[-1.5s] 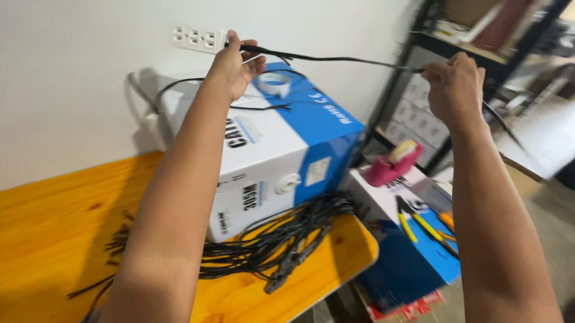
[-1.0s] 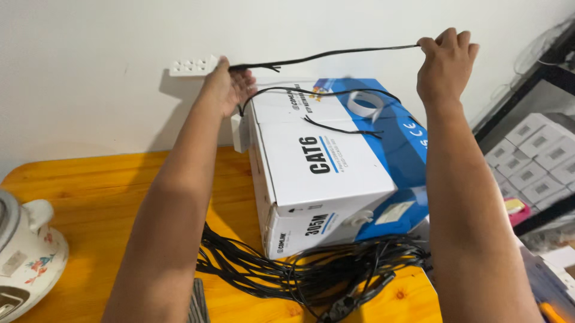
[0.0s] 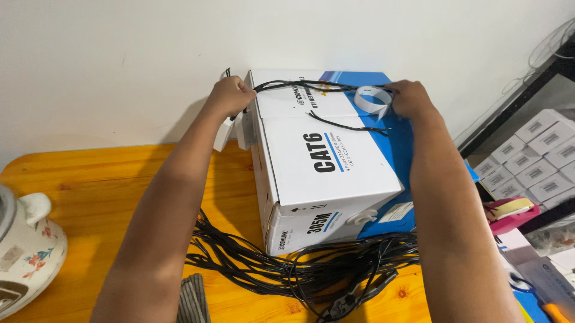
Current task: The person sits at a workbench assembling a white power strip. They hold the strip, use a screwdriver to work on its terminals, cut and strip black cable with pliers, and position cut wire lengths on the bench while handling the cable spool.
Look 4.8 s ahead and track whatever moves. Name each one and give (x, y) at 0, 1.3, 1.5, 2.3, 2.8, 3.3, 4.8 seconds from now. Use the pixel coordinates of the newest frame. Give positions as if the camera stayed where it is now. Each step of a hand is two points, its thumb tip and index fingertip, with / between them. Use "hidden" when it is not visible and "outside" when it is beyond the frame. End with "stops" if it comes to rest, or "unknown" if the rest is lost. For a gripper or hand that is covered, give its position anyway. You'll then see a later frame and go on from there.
short black wire piece: (347, 127) (347, 127) (347, 127) (347, 127) (347, 127) (347, 127) (503, 263)
left hand: (253, 94)/(246, 95) (398, 239)/(396, 230) (399, 225)/(401, 220) (411, 238)/(409, 233) (428, 228)/(429, 221) (457, 150)/(460, 144) (480, 247)/(469, 244)
right hand: (399, 94)/(388, 87) (493, 290)/(496, 280) (494, 290)/(497, 283) (500, 293)/(502, 289) (504, 292)/(506, 288) (508, 290)/(514, 287) (511, 267)/(515, 274)

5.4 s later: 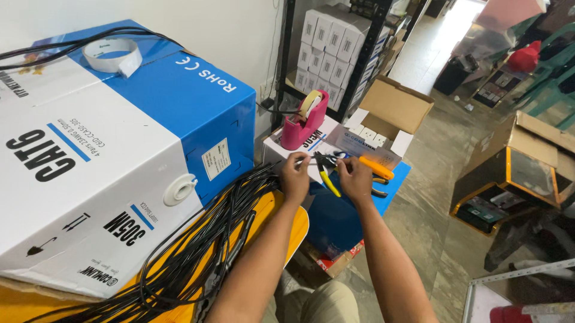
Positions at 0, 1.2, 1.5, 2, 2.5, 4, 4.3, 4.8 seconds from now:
left hand: (310, 157)/(306, 154) (296, 150)/(297, 147) (296, 150)/(295, 143) (291, 148)/(294, 145) (303, 152)/(311, 156) (321, 162)/(328, 165) stops
right hand: (338, 161)/(341, 163) (340, 163)/(336, 157) (335, 165)/(336, 158) (335, 164)/(338, 160) (330, 169)/(329, 164) (338, 160)/(336, 155) (339, 160)/(339, 156) (338, 162)/(341, 156)

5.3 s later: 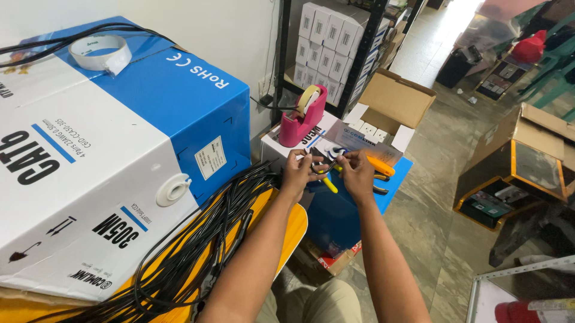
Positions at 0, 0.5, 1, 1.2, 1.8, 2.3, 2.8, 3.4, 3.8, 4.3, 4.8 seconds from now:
short black wire piece: (325, 161) (330, 159) (343, 171) (345, 171) (344, 169) (341, 168) (341, 169) (342, 174) (316, 154) (306, 149) hidden
long black cable: hidden hidden hidden hidden hidden hidden hidden (178, 233) (178, 233) (178, 233) (205, 194)
left hand: (309, 155)/(307, 154) (300, 150)/(302, 148) (334, 172)/(336, 174) (337, 185)/(337, 189) (337, 180)/(332, 183) (327, 176)/(327, 177) (329, 182)/(331, 177) (335, 183)/(340, 177) (319, 158)/(322, 154) (277, 176)/(266, 173) (293, 147)/(304, 144)
right hand: (339, 156)/(345, 158) (354, 153)/(355, 152) (357, 151)/(358, 151) (358, 151)/(360, 149) (359, 151)/(356, 155) (359, 151)/(351, 166) (354, 154)/(349, 167) (363, 151)/(355, 154) (339, 147)/(340, 140) (264, 168)/(260, 162) (270, 147)/(263, 139)

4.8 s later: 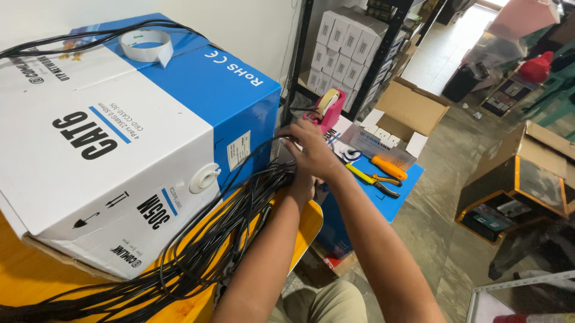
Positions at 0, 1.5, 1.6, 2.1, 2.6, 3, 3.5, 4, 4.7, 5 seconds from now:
short black wire piece: hidden (306, 156) (305, 155) (302, 154) (300, 153) (302, 154) (304, 154) (306, 155) (318, 159) (318, 159)
long black cable: (225, 187) (270, 218) (270, 218) (243, 173) (191, 231) (191, 231) (248, 177) (277, 213) (284, 215) (292, 192)
left hand: (305, 148)/(316, 146) (317, 155)/(329, 154) (313, 151)/(324, 150) (305, 152)/(320, 151) (297, 152)/(310, 145) (303, 156)/(327, 153) (295, 151)/(309, 145) (328, 160)/(331, 152) (334, 168)/(338, 170) (332, 166)/(331, 171)
right hand: (288, 146)/(282, 138) (337, 168)/(343, 149) (337, 166)/(343, 147) (308, 149)/(303, 132) (275, 172)/(268, 165) (266, 178)/(256, 176) (290, 165)/(289, 157) (335, 165)/(342, 151) (341, 168)/(336, 164) (346, 165)/(344, 164)

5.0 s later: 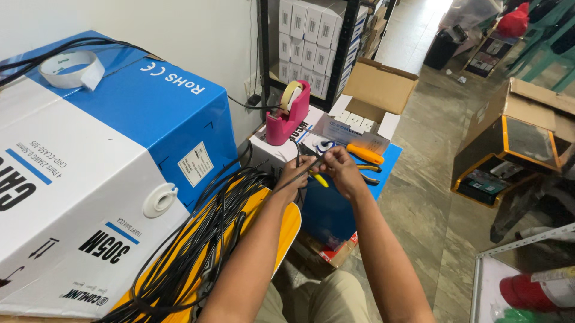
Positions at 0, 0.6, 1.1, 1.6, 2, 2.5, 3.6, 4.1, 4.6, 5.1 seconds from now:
short black wire piece: (298, 153) (293, 153) (271, 155) (282, 155) (286, 148) (291, 153) hidden (308, 152) stops
long black cable: (272, 193) (265, 194) (212, 187) (212, 187) (212, 187) (216, 191) (242, 165) (289, 157) (262, 161) (273, 232)
left hand: (314, 158)/(314, 163) (308, 159)/(314, 160) (268, 145)/(275, 141) (295, 154)/(291, 150) (307, 157)/(299, 140) (302, 154)/(297, 145) (319, 163)/(317, 162) (318, 156)/(318, 166) (314, 165)/(327, 161) (301, 153)/(306, 167)
right hand: (326, 155)/(326, 154) (334, 150)/(334, 151) (320, 160)/(316, 157) (303, 157)/(302, 153) (275, 177)/(254, 175) (251, 172)/(246, 160) (268, 139)/(269, 131) (353, 61)/(361, 53) (314, 179)/(308, 180) (327, 136)/(341, 122)

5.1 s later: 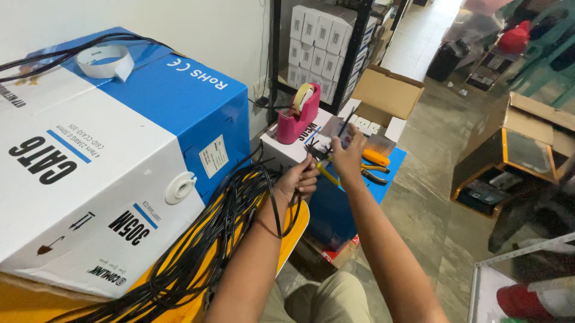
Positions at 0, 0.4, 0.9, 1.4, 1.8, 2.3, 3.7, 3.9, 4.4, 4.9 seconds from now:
short black wire piece: (311, 153) (307, 153) (304, 151) (315, 160) (304, 158) (279, 150) (339, 142) (353, 151) (350, 142) (337, 132)
long black cable: (279, 229) (290, 202) (283, 233) (278, 242) (281, 242) (280, 226) (287, 231) (287, 237) (282, 252) (274, 244)
yellow-handled cutting pliers: (325, 170) (325, 170) (325, 170) (325, 170) (325, 170) (321, 160) (366, 166) (370, 167) (397, 155) (399, 149)
left hand: (308, 154)/(312, 168) (311, 154)/(321, 158) (318, 153)/(321, 153) (327, 168)/(329, 164) (318, 160)/(319, 161) (292, 144)/(297, 153) (351, 145)/(347, 148) (362, 153)/(362, 154) (364, 150)/(369, 149) (351, 142)/(353, 139)
right hand: (334, 138)/(348, 125) (336, 136)/(325, 152) (314, 172)/(314, 166) (332, 163)/(330, 161) (333, 162)/(333, 161) (314, 177)/(327, 157) (352, 180)/(347, 163) (352, 182)/(353, 166) (357, 189)/(363, 172) (347, 171)/(347, 156)

